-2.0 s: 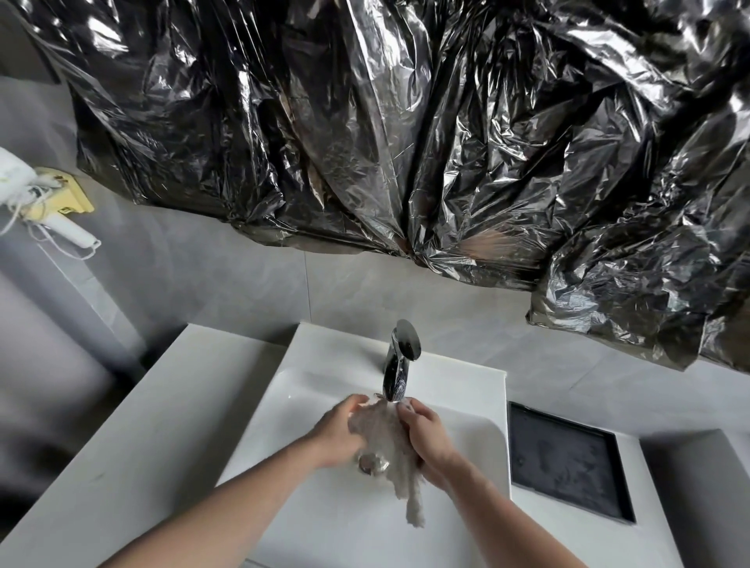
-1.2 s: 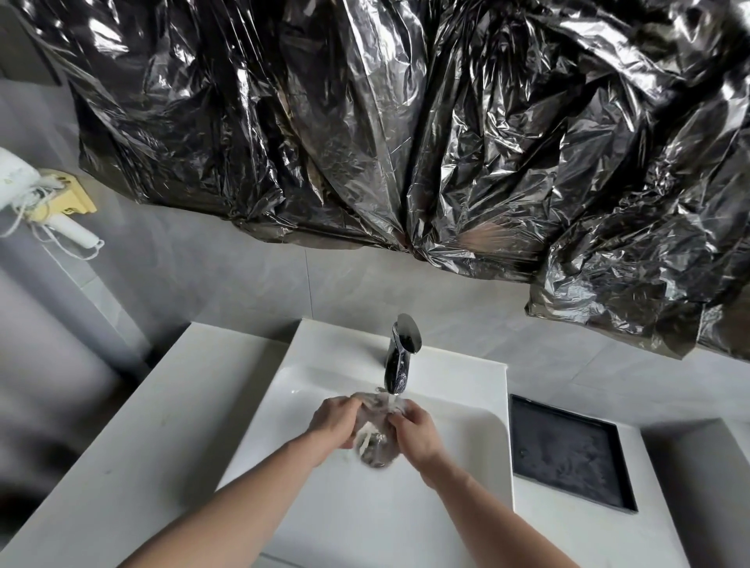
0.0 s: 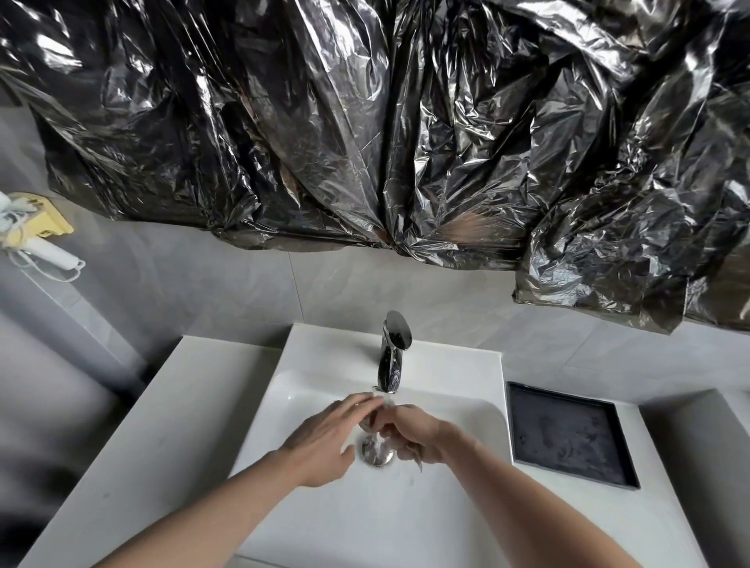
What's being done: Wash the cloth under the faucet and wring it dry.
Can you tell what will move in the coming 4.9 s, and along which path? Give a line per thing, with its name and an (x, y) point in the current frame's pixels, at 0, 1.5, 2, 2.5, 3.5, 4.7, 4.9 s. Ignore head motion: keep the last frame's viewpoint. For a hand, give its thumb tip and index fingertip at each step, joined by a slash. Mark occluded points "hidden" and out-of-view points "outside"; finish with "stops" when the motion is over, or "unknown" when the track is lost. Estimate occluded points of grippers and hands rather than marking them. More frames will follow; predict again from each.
small gray cloth: (377, 419) (381, 417) (383, 424) (386, 422) (388, 409) (381, 410) (395, 416)
left hand: (354, 443)/(383, 398) (370, 396)/(378, 411) (374, 428)/(391, 403) (379, 397)/(375, 424) (340, 412)/(374, 408) (371, 368)/(412, 330) (369, 382)/(413, 340)
right hand: (377, 433)/(384, 428) (392, 391)/(377, 414) (388, 393)/(378, 423) (388, 395)/(378, 417) (379, 432)/(376, 418) (370, 412)/(393, 422) (388, 427)/(400, 432)

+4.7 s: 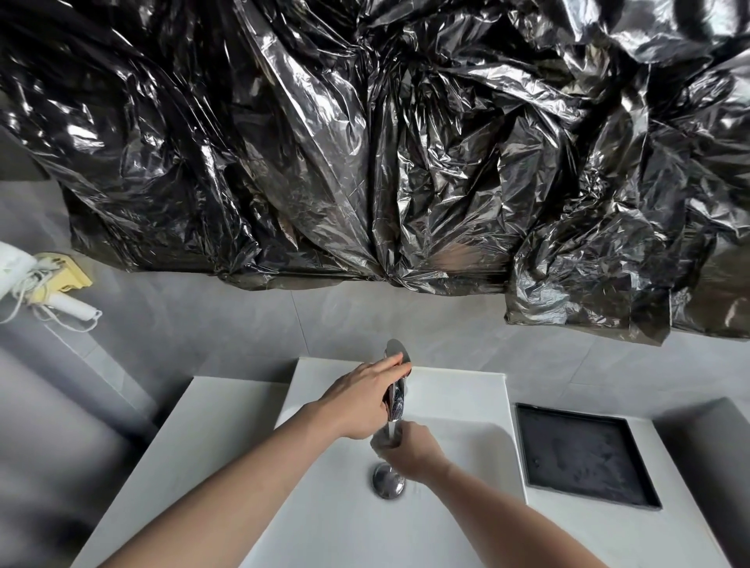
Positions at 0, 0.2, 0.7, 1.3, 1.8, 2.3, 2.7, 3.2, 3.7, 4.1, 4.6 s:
small gray cloth: (387, 439) (401, 445) (441, 463) (402, 358) (405, 365) (402, 355) (398, 359) (389, 361) (403, 368) (401, 359) (422, 369)
chrome faucet lever: (397, 355) (397, 359) (398, 378) stops
left hand: (372, 398)/(410, 358) (372, 412)/(412, 367) (397, 497)/(444, 438) (372, 349)/(384, 344) (388, 388)/(376, 382) (401, 351)/(404, 325) (377, 342)/(384, 333) (383, 380)/(371, 383) (388, 380)/(411, 333) (384, 354)/(383, 346) (422, 430)/(423, 404)
right hand: (376, 442)/(399, 451) (394, 456)/(407, 461) (428, 501)/(443, 473) (410, 359)/(402, 365) (419, 376)/(411, 389) (377, 411)/(408, 378) (410, 364)/(405, 371) (401, 363)/(399, 366) (372, 446)/(400, 408) (418, 360)/(409, 367) (431, 373)/(438, 368)

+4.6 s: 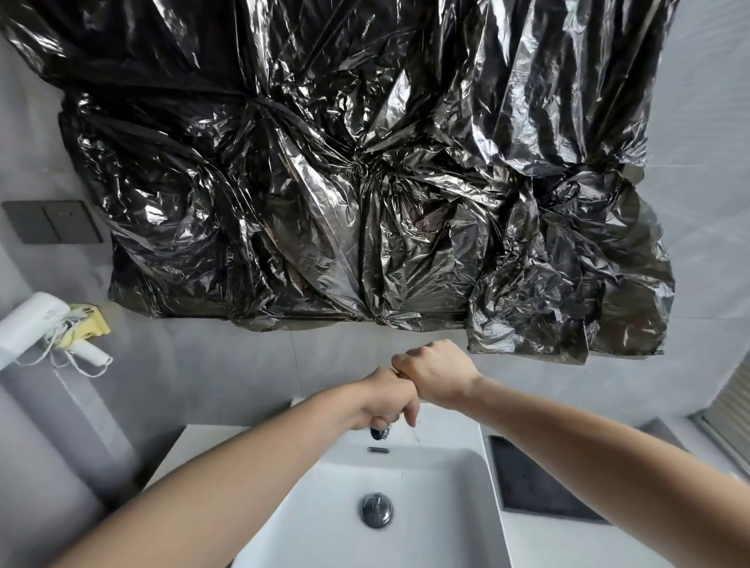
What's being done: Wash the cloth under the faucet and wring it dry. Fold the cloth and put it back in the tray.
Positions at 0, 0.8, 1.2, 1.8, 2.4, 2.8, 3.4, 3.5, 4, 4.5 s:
small gray cloth: (403, 377) (421, 396) (422, 430) (438, 521) outside outside outside outside outside outside
left hand: (405, 422)/(404, 400) (408, 398)/(413, 374) (392, 442)/(398, 430) (387, 526)/(397, 488) outside/(437, 556) outside outside outside outside outside
right hand: (410, 382)/(415, 378) (416, 416)/(433, 390) (444, 414)/(447, 449) (446, 505)/(443, 483) (451, 548)/(454, 532) outside outside outside outside outside

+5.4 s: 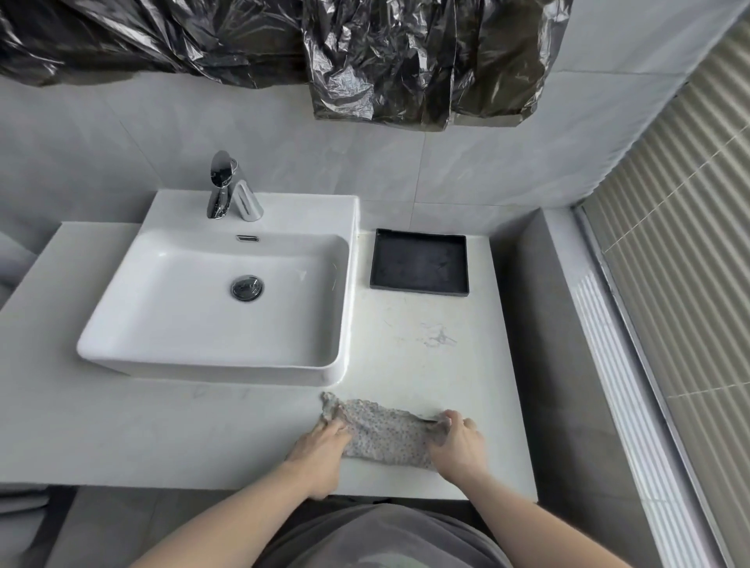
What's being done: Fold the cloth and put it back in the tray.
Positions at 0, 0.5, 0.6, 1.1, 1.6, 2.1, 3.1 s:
small gray cloth: (384, 432) (368, 429) (358, 427) (345, 427) (347, 424) (393, 378) (416, 272)
left hand: (324, 461)/(351, 436) (320, 462)/(340, 446) (316, 460)/(332, 450) (302, 457)/(316, 446) (313, 444)/(324, 433) (373, 380)/(376, 387) (405, 270)/(403, 263)
right hand: (435, 446)/(446, 418) (411, 415)/(413, 417) (392, 410)/(394, 410) (371, 425)/(394, 403) (374, 420)/(375, 425) (407, 360)/(405, 368) (434, 275)/(432, 267)

